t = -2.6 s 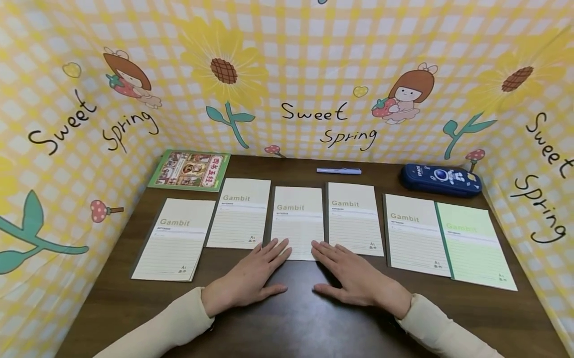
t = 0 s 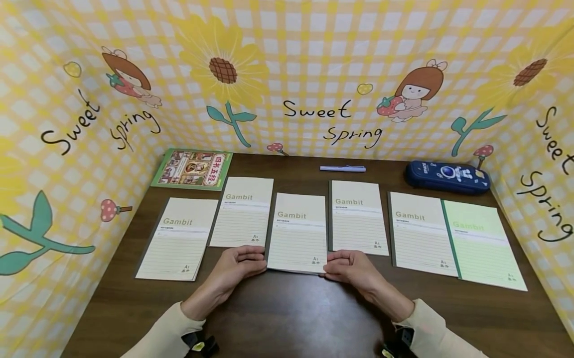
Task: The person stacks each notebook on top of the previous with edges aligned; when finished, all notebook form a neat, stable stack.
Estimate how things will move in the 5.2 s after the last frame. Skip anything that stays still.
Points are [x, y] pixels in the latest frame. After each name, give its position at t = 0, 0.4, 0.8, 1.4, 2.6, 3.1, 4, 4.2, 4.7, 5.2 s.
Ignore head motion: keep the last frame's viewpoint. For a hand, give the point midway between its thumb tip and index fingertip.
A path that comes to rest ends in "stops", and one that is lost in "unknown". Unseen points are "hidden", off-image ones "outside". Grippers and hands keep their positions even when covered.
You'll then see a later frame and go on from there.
cream Gambit notebook: [298, 232] [298, 230] [300, 221] [331, 213] [359, 214] stops
left hand: [257, 255] [255, 254] [256, 247] [286, 238] [320, 238] [321, 237] [321, 237] [320, 237] [290, 243] [236, 242]
right hand: [316, 261] [316, 259] [320, 253] [350, 241] [375, 238] [374, 243] [372, 242] [370, 238] [316, 241] [271, 249]

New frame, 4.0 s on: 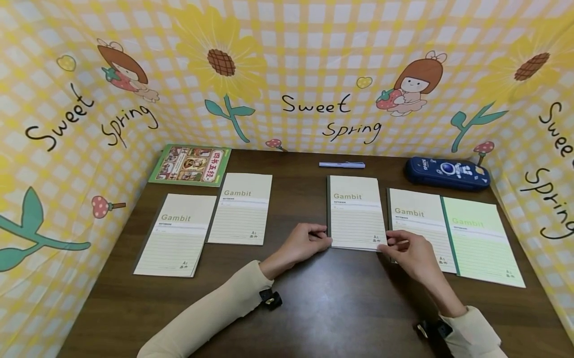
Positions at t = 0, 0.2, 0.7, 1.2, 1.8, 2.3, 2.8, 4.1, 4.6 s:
cream Gambit notebook: [240, 208] [240, 208] [240, 208] [240, 208] [242, 209] [246, 211] [251, 212] [257, 221] [264, 221]
left hand: [320, 234] [319, 233] [288, 240] [234, 239] [225, 248] [235, 256] [239, 252] [220, 244] [226, 244]
right hand: [371, 239] [369, 235] [314, 238] [270, 245] [244, 255] [253, 254] [259, 250] [277, 230] [282, 233]

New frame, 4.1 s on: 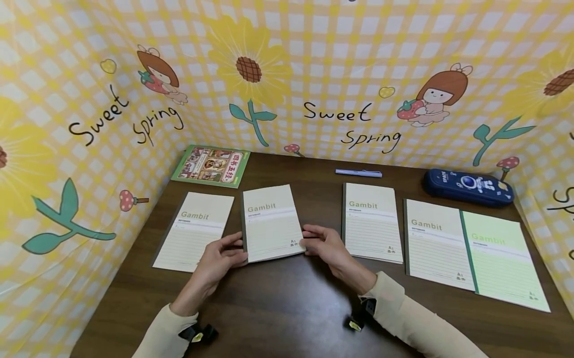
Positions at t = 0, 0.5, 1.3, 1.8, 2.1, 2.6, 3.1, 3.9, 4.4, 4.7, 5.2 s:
cream Gambit notebook: [273, 223] [280, 223] [316, 220] [344, 220] [359, 220] [373, 218] stops
left hand: [237, 243] [242, 243] [278, 239] [306, 235] [319, 233] [335, 231] [335, 232] [336, 231] [334, 228] [328, 228] [296, 233]
right hand: [293, 233] [297, 236] [335, 237] [361, 239] [375, 238] [389, 235] [387, 238] [386, 240] [387, 234] [378, 230] [340, 235]

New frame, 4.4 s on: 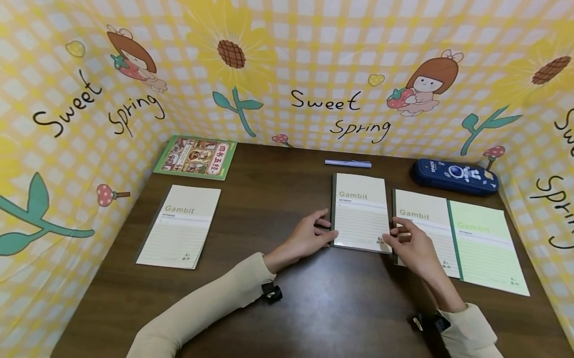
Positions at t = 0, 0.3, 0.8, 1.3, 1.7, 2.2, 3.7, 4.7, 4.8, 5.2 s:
cream Gambit notebook: [179, 226] [179, 226] [179, 226] [179, 226] [179, 226] [179, 226] [185, 232] [185, 234] [186, 234] [187, 239]
left hand: [323, 221] [317, 221] [285, 227] [243, 227] [216, 229] [174, 238] [189, 274] [141, 251] [140, 251] [148, 259]
right hand: [376, 225] [367, 222] [329, 228] [296, 235] [265, 244] [225, 258] [208, 265] [208, 236] [208, 236] [210, 240]

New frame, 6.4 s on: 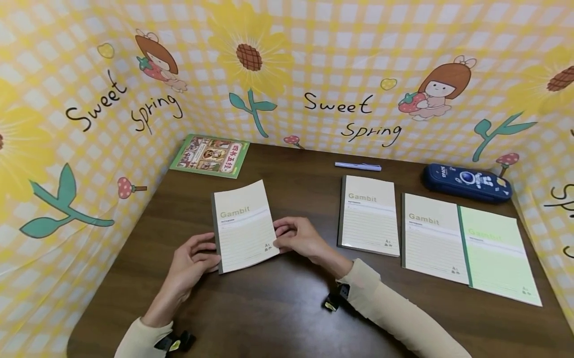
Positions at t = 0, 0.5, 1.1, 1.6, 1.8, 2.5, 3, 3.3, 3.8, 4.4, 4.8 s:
cream Gambit notebook: [244, 226] [279, 215] [315, 211] [346, 210] [358, 209] [377, 210] stops
left hand: [210, 243] [242, 230] [276, 222] [304, 218] [315, 217] [335, 216] [334, 218] [334, 220] [349, 221] [398, 269] [404, 278]
right hand: [263, 234] [295, 227] [330, 226] [357, 227] [368, 225] [388, 227] [386, 231] [385, 232] [395, 233] [424, 250] [426, 260]

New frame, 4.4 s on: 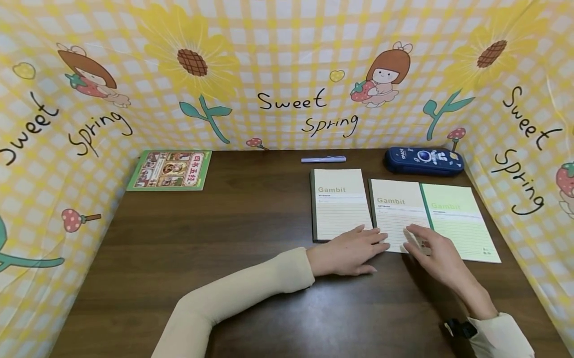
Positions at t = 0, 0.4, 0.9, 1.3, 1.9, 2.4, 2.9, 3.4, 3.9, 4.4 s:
cream Gambit notebook: [400, 215] [401, 215] [401, 224] [405, 232] [405, 233] [405, 232] [407, 236] [410, 237] [412, 230] [385, 215]
left hand: [371, 256] [379, 263] [378, 275] [379, 285] [374, 260] [369, 254] [368, 256] [371, 257] [370, 251] [348, 239]
right hand: [393, 233] [396, 242] [396, 254] [398, 263] [428, 255] [427, 258] [423, 262] [430, 262] [436, 255] [408, 238]

